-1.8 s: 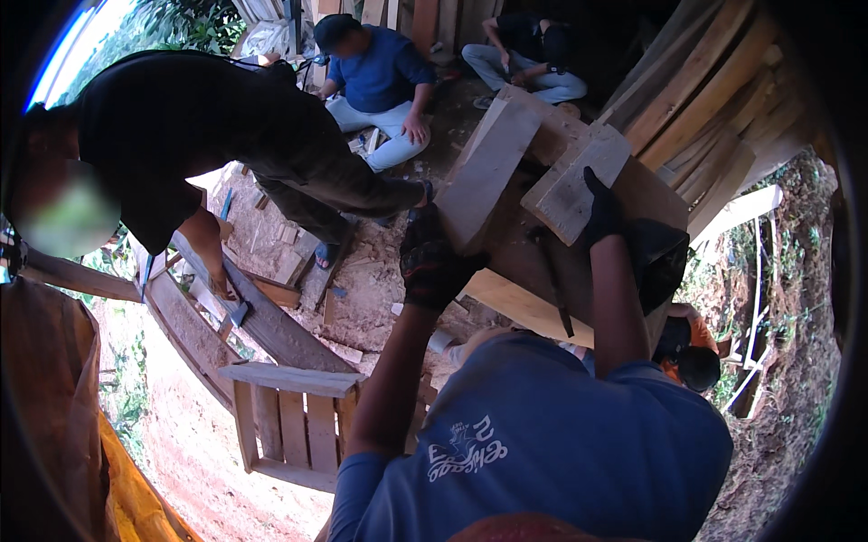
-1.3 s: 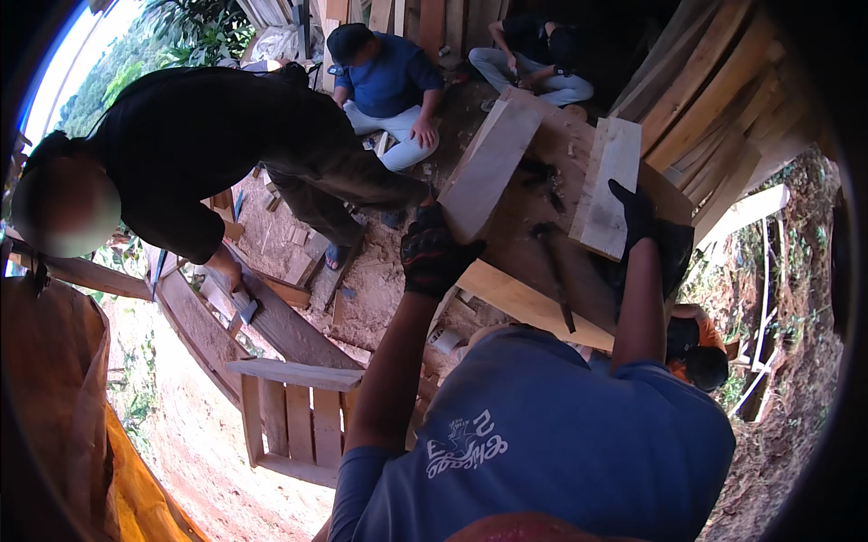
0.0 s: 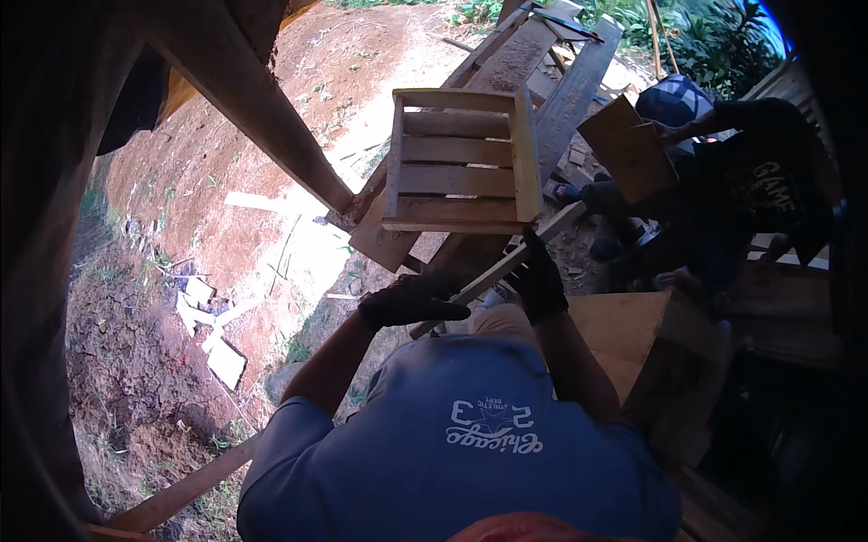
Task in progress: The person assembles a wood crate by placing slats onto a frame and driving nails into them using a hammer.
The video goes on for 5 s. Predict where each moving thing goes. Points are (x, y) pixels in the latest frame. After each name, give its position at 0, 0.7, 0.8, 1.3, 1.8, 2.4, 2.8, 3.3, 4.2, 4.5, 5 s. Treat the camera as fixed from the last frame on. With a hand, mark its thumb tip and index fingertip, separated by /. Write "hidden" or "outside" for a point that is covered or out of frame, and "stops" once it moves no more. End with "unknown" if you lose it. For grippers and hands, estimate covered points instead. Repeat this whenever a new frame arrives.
long wooden slat: (499, 270) (387, 153) (384, 151) (386, 149) (390, 149) stops
left hand: (462, 320)/(455, 285) (385, 167)/(372, 167) (381, 166)/(367, 166) (391, 166)/(378, 164) (389, 166)/(381, 165) (399, 172)/(386, 172) (399, 170)/(389, 173) (241, 190)/(221, 131) unknown
right hand: (534, 239)/(524, 231) (565, 328)/(565, 316) (568, 346)/(566, 337) (559, 350)/(555, 339) (564, 347)/(559, 335) (571, 352)/(565, 340) (567, 346)/(562, 335) (560, 339)/(555, 328) (536, 315)/(532, 307) (537, 321)/(534, 311) (534, 316)/(527, 309)

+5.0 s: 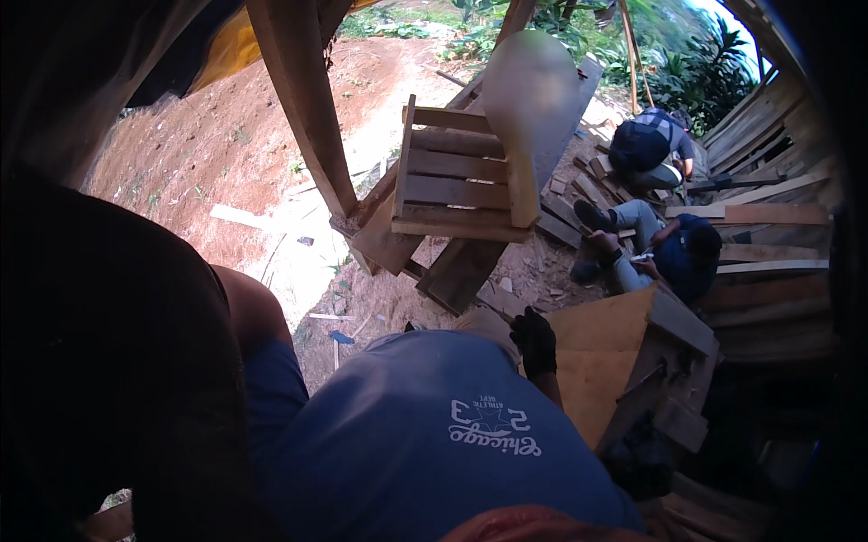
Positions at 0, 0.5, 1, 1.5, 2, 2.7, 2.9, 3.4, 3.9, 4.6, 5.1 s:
right hand: (533, 314)/(526, 309) (544, 302)/(537, 296) (545, 310)/(538, 305) (548, 309)/(541, 305) (544, 309)/(537, 304) (535, 308)/(531, 301) (536, 303)/(531, 298) (534, 302)/(530, 297) (542, 309)/(538, 306) (555, 322)/(550, 316) (563, 256)/(549, 259)

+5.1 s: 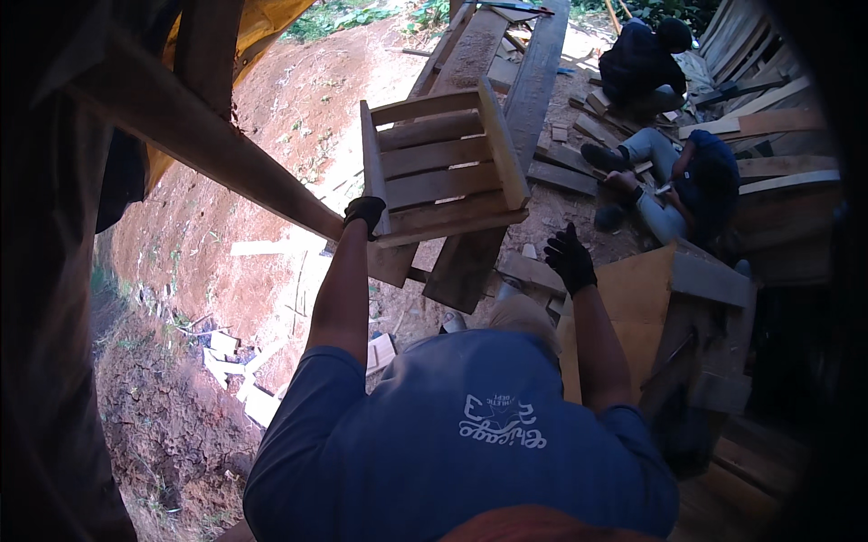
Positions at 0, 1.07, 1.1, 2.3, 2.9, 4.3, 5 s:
right hand: (570, 227)/(557, 231) (518, 185)/(518, 182) (517, 185)/(517, 182) (518, 189)/(520, 187) (559, 330)/(562, 321) (545, 387)/(543, 392) (540, 386)/(547, 388)

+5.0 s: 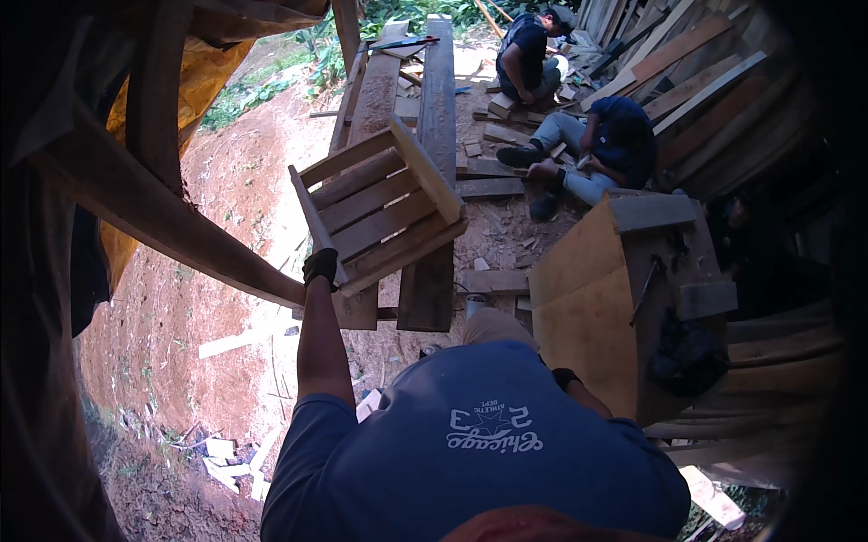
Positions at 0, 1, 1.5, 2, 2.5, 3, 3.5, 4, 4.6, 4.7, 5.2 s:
claw hammer: (644, 290) (644, 290) (644, 290) (659, 283) (586, 193) (332, 200) (301, 270) (298, 272) (311, 228) (334, 198) (392, 221)
left hand: (336, 250)/(327, 255) (328, 250)/(321, 253) (342, 281)/(335, 246) (336, 256)/(332, 259) (342, 256)/(333, 264) (332, 261)/(338, 275) (337, 271)/(335, 302) (338, 268)/(333, 296) (341, 271)/(335, 279) (343, 274)/(339, 282) (335, 266)/(330, 286)
right hand: (540, 376)/(547, 376) (570, 318)/(584, 308) (653, 305)/(658, 302) (660, 289)/(662, 278) (619, 233)/(618, 224) (368, 191)/(356, 191) (301, 262)/(298, 255) (298, 256)/(295, 254) (340, 205)/(332, 204) (373, 187)/(360, 190) (396, 246)/(397, 257)

